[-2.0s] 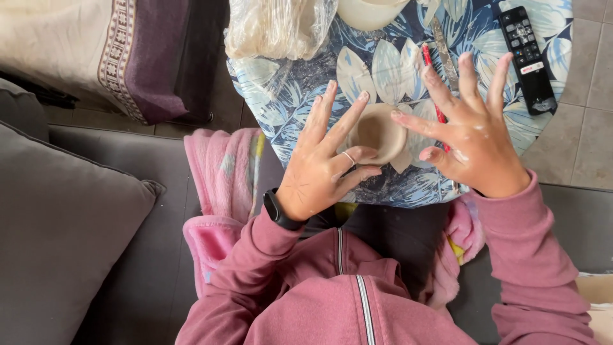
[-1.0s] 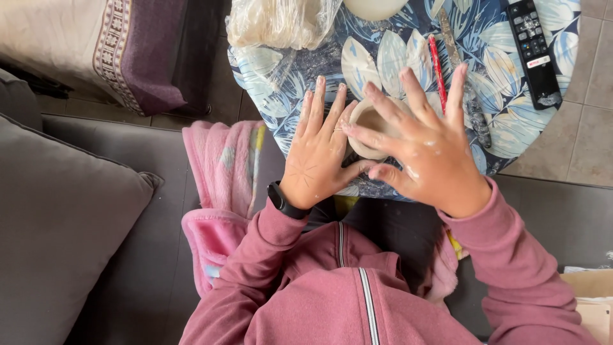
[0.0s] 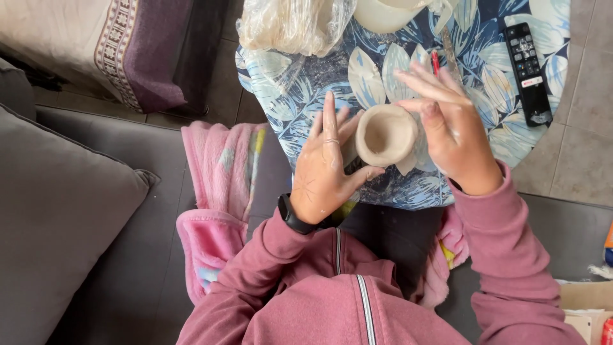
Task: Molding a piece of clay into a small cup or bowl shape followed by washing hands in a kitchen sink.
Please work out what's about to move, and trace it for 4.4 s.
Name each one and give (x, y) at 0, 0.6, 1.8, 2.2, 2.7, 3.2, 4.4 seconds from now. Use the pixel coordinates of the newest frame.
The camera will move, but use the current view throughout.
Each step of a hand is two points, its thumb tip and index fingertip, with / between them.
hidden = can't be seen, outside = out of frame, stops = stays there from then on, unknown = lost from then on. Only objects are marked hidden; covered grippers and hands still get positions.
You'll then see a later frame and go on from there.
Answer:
left hand: (385, 176)/(332, 100) (384, 170)/(340, 107) (399, 175)/(343, 92) (395, 173)/(344, 93) stops
right hand: (428, 105)/(395, 108) (366, 148)/(351, 140) outside outside outside outside outside

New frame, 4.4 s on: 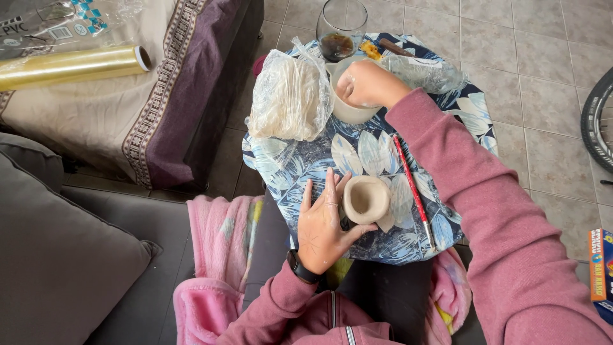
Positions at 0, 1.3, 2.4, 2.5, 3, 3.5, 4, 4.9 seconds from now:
left hand: (380, 227)/(331, 168) (379, 231)/(348, 175) (382, 226)/(350, 176) (382, 225)/(350, 177) (370, 223)/(356, 183) (383, 228)/(357, 182) (374, 223)/(357, 184) (373, 221)/(360, 186)
right hand: (354, 96)/(341, 100) (367, 56)/(359, 74) (453, 124)/(369, 120) (413, 210)/(356, 161) (365, 260)/(346, 200) (396, 246)/(380, 189) (371, 255)/(350, 193) (373, 255)/(363, 205)

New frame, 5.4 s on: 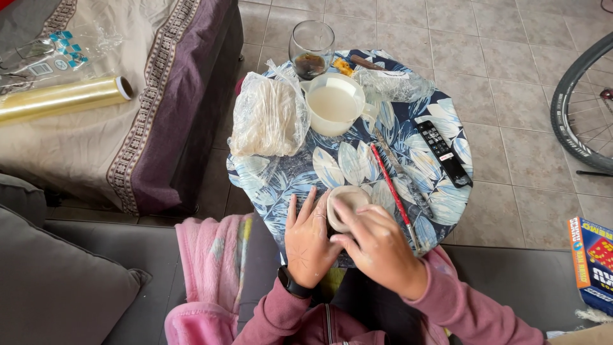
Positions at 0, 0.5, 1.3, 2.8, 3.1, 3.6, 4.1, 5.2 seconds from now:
left hand: (348, 233)/(332, 194) (358, 232)/(333, 195) (360, 232)/(332, 196) (358, 232)/(325, 193) (356, 234)/(314, 190) (356, 232)/(315, 190) (360, 256)/(315, 188) (328, 230)/(335, 211)
right hand: (338, 238)/(335, 199) (352, 242)/(335, 207) (351, 210)/(347, 179) (338, 195)/(338, 189) (335, 205)/(326, 200) (357, 198)/(363, 193) (356, 224)/(353, 201) (345, 239)/(352, 226)

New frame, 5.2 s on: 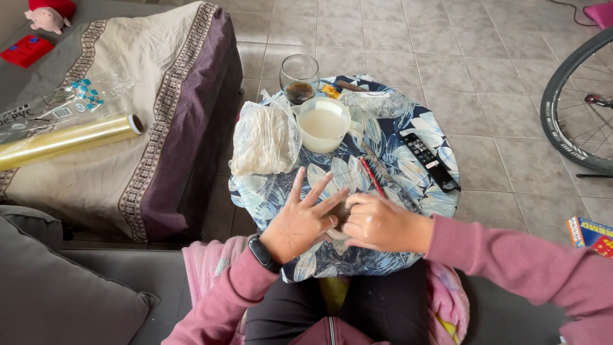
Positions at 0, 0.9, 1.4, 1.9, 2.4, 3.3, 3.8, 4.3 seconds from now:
left hand: (329, 238)/(334, 219) (323, 209)/(330, 210) (332, 236)/(328, 220) (328, 210)/(348, 193) (363, 249)/(311, 184) (358, 246)/(296, 187) (368, 283)/(308, 216) (336, 273)/(293, 228)
right hand: (345, 244)/(350, 232) (357, 222)/(352, 221) (332, 236)/(348, 237) (366, 218)/(361, 212) (363, 211)/(348, 189) (321, 239)/(317, 199) (372, 272)/(353, 227) (319, 222)/(323, 214)

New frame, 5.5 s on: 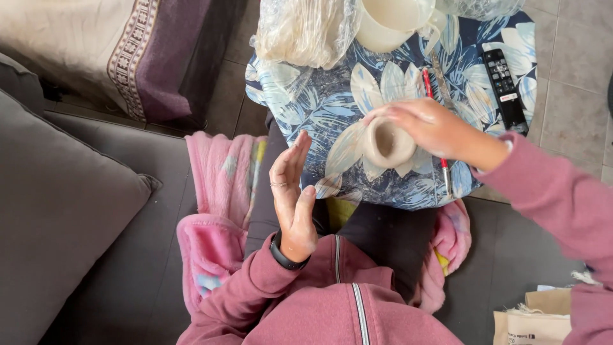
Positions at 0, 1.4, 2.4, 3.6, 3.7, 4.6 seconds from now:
small clay bowl: (389, 141) (378, 161) (393, 146) (394, 141) (395, 143) (390, 142)
left hand: (313, 183)/(296, 147) (288, 146)/(306, 117) (399, 170)/(391, 145) (348, 172)/(342, 132) (353, 174)/(345, 131) (361, 171)/(364, 127)
right hand: (385, 110)/(368, 117) (352, 169)/(352, 145) (408, 153)/(402, 122) (394, 200)/(389, 153) (403, 187)/(405, 135) (406, 186)/(404, 137)

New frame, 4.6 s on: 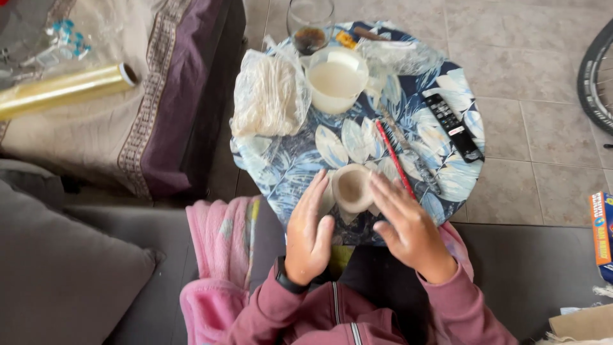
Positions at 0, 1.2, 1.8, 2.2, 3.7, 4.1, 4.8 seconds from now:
left hand: (329, 218)/(326, 180) (335, 200)/(341, 169) (326, 197)/(321, 157) (297, 206)/(314, 161) (293, 203)/(312, 160) (298, 202)/(321, 164) (290, 209)/(315, 164)
right hand: (373, 225)/(365, 182) (351, 209)/(346, 163) (354, 216)/(356, 172) (331, 246)/(333, 192) (343, 210)/(345, 160) (350, 243)/(344, 188) (381, 211)/(363, 162)

